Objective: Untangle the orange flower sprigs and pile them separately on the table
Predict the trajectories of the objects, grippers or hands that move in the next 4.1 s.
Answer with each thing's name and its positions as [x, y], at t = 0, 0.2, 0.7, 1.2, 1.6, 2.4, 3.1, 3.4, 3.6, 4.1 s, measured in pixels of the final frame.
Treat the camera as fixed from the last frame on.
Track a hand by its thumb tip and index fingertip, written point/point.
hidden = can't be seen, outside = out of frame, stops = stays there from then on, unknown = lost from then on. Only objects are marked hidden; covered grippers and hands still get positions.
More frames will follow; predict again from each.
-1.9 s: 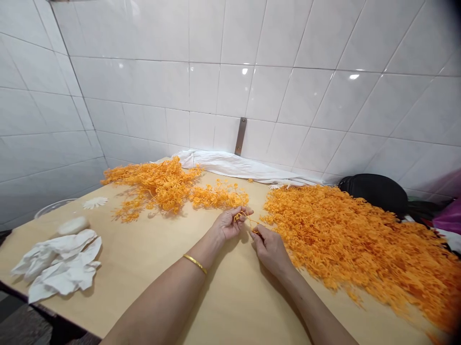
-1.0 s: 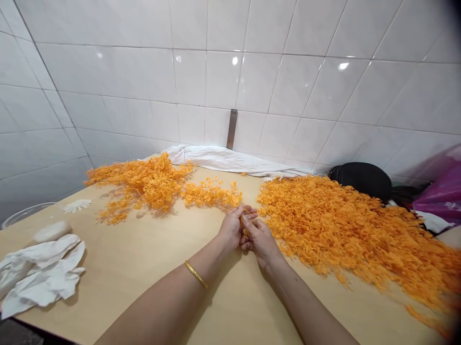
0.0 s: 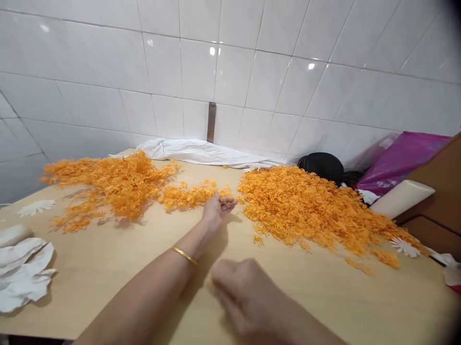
orange flower sprig with branching stem: [218, 196] [214, 200] [219, 206] [215, 207] [212, 217] [206, 224] [213, 237] [216, 237] [217, 236] [213, 231]
tangled clump of orange flower sprigs: [181, 196] [181, 196] [181, 196] [181, 196] [181, 196] [181, 196] [189, 211] [171, 185] [154, 167] [155, 179]
left hand: [222, 195]/[226, 202] [211, 199]/[215, 202] [225, 211]/[227, 214] [224, 215]/[225, 226] [210, 225]/[211, 230] [205, 247]/[199, 259] [199, 200]/[203, 197] [166, 171]/[166, 168] [145, 149]/[143, 145] [166, 165]/[167, 158]
right hand: [227, 262]/[234, 274] [244, 243]/[247, 251] [232, 209]/[233, 202] [256, 189]/[260, 199] [296, 201]/[301, 213] [220, 230]/[222, 246] [221, 246]/[228, 257] [232, 244]/[238, 255] [231, 243]/[238, 254] [232, 239]/[240, 252]

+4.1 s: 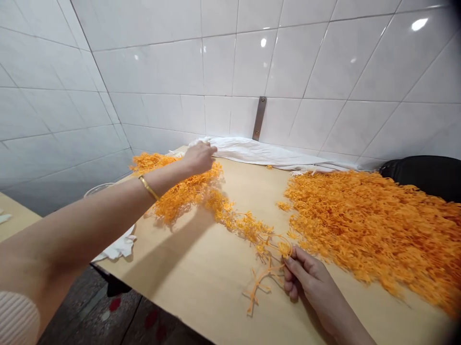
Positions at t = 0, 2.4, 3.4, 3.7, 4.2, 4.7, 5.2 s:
orange flower sprig with branching stem: [258, 238] [261, 256] [258, 251] [257, 235] [261, 242] [267, 248] [275, 257]
tangled clump of orange flower sprigs: [205, 174] [228, 171] [228, 171] [228, 171] [228, 171] hidden hidden
left hand: [215, 162]/[216, 155] [232, 184]/[228, 177] [260, 308]/[274, 295] [235, 264]/[241, 263] [229, 268]/[238, 256] [254, 267]/[272, 291] [288, 278]/[281, 284]
right hand: [281, 254]/[290, 272] [301, 271]/[308, 291] [280, 262]/[264, 254] [281, 247]/[275, 250] [281, 259]/[277, 259] [281, 289]/[282, 294] [296, 339]/outside

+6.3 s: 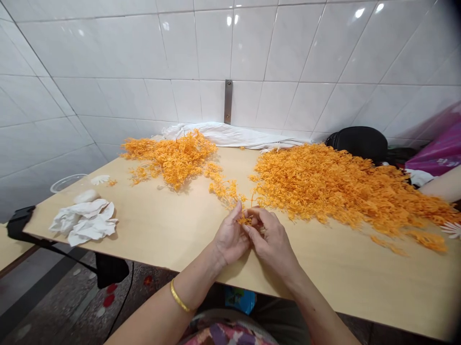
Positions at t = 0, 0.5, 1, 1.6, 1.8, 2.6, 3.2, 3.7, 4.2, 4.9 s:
orange flower sprig with branching stem: [232, 198] [233, 202] [231, 202] [229, 200] [228, 200] [237, 206] [231, 206] [234, 208] [237, 207] [240, 208]
left hand: [241, 203]/[256, 213] [250, 214]/[253, 209] [249, 213]/[252, 210] [240, 207]/[242, 209] [242, 208]/[239, 211] [254, 215]/[253, 224] [257, 215]/[256, 229] [252, 217]/[255, 224] [262, 219]/[263, 231] [265, 221]/[260, 228]
right hand: [250, 225]/[245, 217] [262, 220]/[265, 219] [244, 237]/[238, 230] [244, 229]/[242, 235] [247, 228]/[248, 237] [254, 214]/[257, 222] [292, 190]/[297, 203] [263, 213]/[263, 218] [263, 207]/[269, 223] [264, 218]/[266, 215]

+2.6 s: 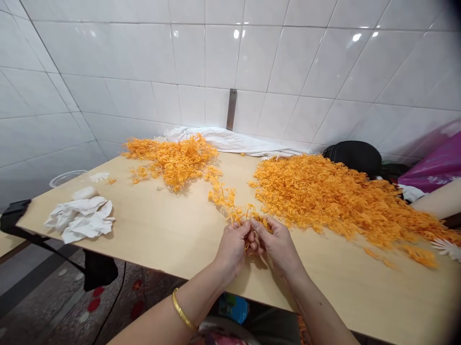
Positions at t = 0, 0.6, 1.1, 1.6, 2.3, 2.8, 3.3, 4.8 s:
orange flower sprig with branching stem: [236, 211] [230, 210] [233, 212] [236, 211] [240, 212] [231, 217] [242, 217] [252, 221]
left hand: [253, 220]/[251, 230] [256, 220]/[254, 235] [250, 223]/[253, 230] [260, 225]/[261, 237] [263, 227]/[258, 234] [256, 236]/[255, 243] [260, 241]/[261, 251] [255, 237]/[253, 243]
right hand: [253, 220]/[255, 228] [290, 198]/[295, 211] [261, 219]/[261, 224] [262, 213]/[266, 229] [262, 224]/[264, 221] [291, 205]/[291, 211] [273, 211]/[276, 221] [266, 232]/[264, 234]

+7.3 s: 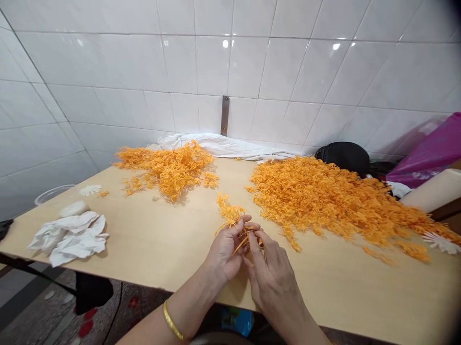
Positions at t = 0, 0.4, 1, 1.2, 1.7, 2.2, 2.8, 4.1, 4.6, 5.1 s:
orange flower sprig with branching stem: [235, 222] [253, 242] [254, 242] [252, 239] [252, 247] [265, 255] [262, 245] [256, 230] [250, 225] [253, 230]
left hand: [245, 222]/[249, 218] [257, 239]/[267, 245] [252, 242]/[255, 255] [254, 240]/[260, 252] [266, 247]/[262, 265] [265, 245]/[261, 269] [258, 232]/[255, 253] [247, 218]/[238, 234] [244, 217]/[235, 231] [240, 217]/[232, 230]
right hand: [252, 262]/[247, 235] [274, 234]/[271, 224] [284, 222]/[286, 233] [279, 224]/[276, 227] [257, 223]/[253, 229] [272, 215]/[277, 229] [282, 203]/[280, 202] [274, 197]/[271, 200] [250, 191]/[254, 199] [288, 183]/[289, 185]

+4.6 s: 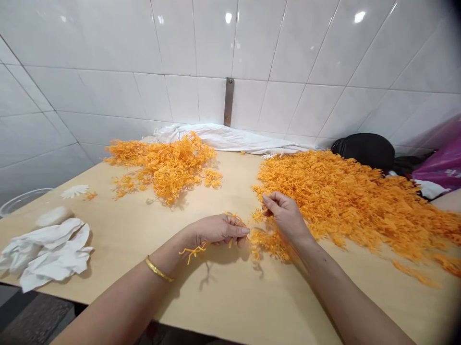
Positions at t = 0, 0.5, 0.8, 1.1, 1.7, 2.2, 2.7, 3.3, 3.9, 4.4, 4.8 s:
orange flower sprig with branching stem: [261, 240] [266, 248] [271, 266] [249, 224] [248, 218] [245, 222] [227, 212] [249, 222] [246, 225] [234, 221] [236, 222]
left hand: [254, 232]/[242, 247] [249, 230]/[239, 246] [252, 248]/[241, 262] [244, 215]/[239, 232] [244, 211]/[238, 229] [257, 218]/[250, 239] [237, 198]/[246, 211] [241, 204]/[263, 240] [257, 217]/[252, 220] [239, 208]/[239, 206] [243, 211]/[240, 210]
right hand: [260, 196]/[264, 205] [307, 188]/[308, 189] [258, 211]/[254, 226] [292, 195]/[284, 198] [269, 204]/[266, 209] [283, 197]/[280, 204] [308, 198]/[313, 202] [252, 198]/[252, 199] [248, 215]/[254, 219] [248, 203]/[247, 210] [248, 203]/[251, 214]

